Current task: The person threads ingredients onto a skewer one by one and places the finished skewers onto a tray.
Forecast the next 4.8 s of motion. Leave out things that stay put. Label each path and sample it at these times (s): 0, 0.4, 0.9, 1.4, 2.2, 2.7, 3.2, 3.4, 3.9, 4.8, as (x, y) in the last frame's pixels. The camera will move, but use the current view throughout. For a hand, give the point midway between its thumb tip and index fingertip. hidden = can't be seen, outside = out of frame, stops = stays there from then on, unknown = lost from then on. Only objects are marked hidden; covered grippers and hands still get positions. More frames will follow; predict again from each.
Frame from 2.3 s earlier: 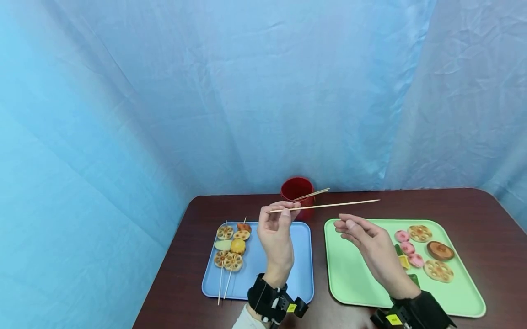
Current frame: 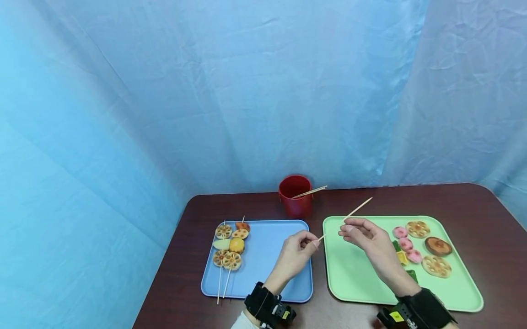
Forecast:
bamboo skewer: (337, 226) (327, 224) (322, 227) (320, 228) (322, 232) (328, 238) stops
green pepper piece: (395, 246) (395, 246) (395, 246) (386, 250) (378, 233) (370, 216) (364, 209) (363, 209) (363, 209) (353, 214)
left hand: (320, 242) (312, 240) (307, 242) (306, 244) (307, 248) (311, 253) (313, 255) (314, 255) (314, 256) (318, 256)
right hand: (347, 223) (370, 221) (383, 234) (387, 243) (383, 232) (378, 214) (373, 208) (372, 208) (372, 209) (363, 215)

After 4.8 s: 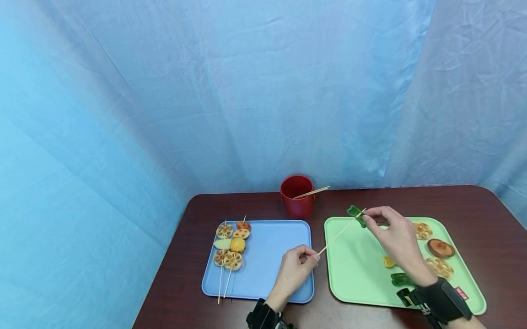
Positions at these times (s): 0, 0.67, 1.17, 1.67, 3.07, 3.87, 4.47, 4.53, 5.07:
green pepper piece: (357, 216) (345, 228) (336, 235) (333, 240) (323, 240) (322, 241) (324, 244) (325, 245) (329, 249)
yellow pepper piece: (390, 261) (390, 261) (390, 261) (390, 261) (390, 261) (393, 258) (380, 239) (379, 236) (372, 220)
left hand: (320, 257) (326, 252) (328, 249) (328, 249) (317, 249) (317, 250) (318, 253) (318, 253) (322, 257)
right hand: (366, 216) (353, 227) (344, 234) (340, 238) (395, 253) (394, 252) (383, 235) (381, 233) (379, 218)

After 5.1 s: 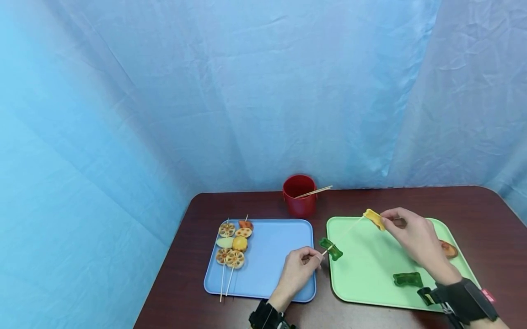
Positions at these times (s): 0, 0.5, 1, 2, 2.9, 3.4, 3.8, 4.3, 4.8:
yellow pepper piece: (375, 219) (371, 214) (366, 216) (351, 229) (339, 240) (335, 238) (334, 238) stops
right hand: (382, 218) (378, 213) (373, 215) (358, 228) (347, 239) (370, 236) (388, 248) (401, 265) (406, 275)

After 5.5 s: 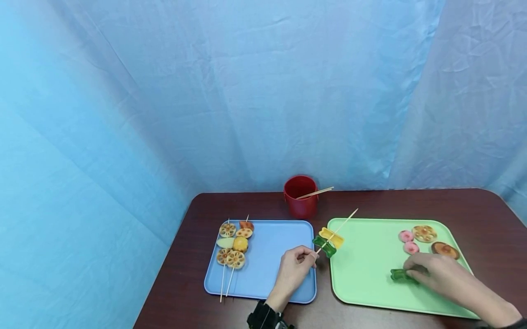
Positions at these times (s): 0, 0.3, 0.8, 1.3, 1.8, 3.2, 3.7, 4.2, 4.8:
green pepper piece: (403, 275) (397, 260) (382, 235) (375, 220) (370, 214) (358, 222) (349, 231) (346, 233) (340, 234)
right hand: (405, 273) (399, 259) (387, 234) (382, 217) (377, 212) (367, 221) (357, 231) (354, 232) (352, 232)

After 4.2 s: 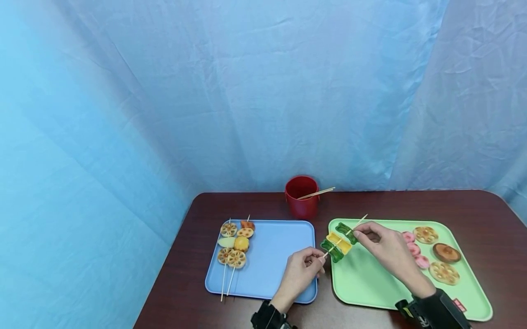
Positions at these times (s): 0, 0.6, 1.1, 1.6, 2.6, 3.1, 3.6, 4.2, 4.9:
bamboo skewer: (336, 246) (331, 246) (311, 245) (288, 245) (260, 254) (261, 257) (262, 253) stops
green pepper piece: (332, 250) (326, 253) (307, 251) (286, 250) (263, 250) stops
yellow pepper piece: (338, 242) (333, 244) (314, 243) (292, 241) (263, 241) stops
green pepper piece: (347, 233) (341, 234) (322, 234) (297, 231) (264, 231) stops
left hand: (327, 258) (322, 260) (303, 257) (282, 259) (262, 260) (264, 262) (285, 238) (305, 238) (309, 244)
right hand: (355, 232) (353, 232) (364, 235) (368, 236) (365, 237) (363, 238) (362, 234) (345, 204) (327, 194)

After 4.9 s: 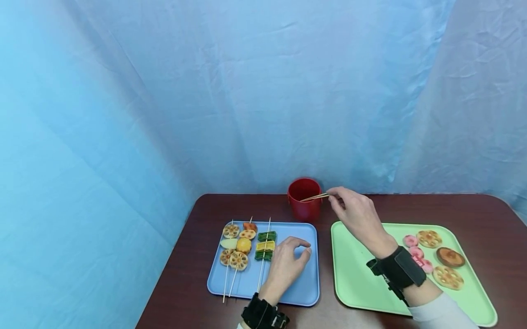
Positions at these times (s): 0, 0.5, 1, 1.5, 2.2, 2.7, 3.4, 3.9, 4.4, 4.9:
bamboo skewer: (319, 196) (327, 198) (343, 201) (328, 208) (303, 219) (293, 218) (304, 218) (314, 229) (317, 233) (317, 235)
lotus root slice: (429, 239) (429, 239) (429, 239) (429, 239) (429, 239) (429, 239) hidden hidden hidden (412, 227)
left hand: (311, 246) (311, 247) (314, 242) (317, 225) (317, 219) (309, 222) (310, 232) (313, 241) (314, 244) (315, 246)
right hand: (330, 196) (346, 198) (377, 206) (379, 221) (355, 232) (374, 224) (406, 224) (404, 238) (412, 243) (402, 229)

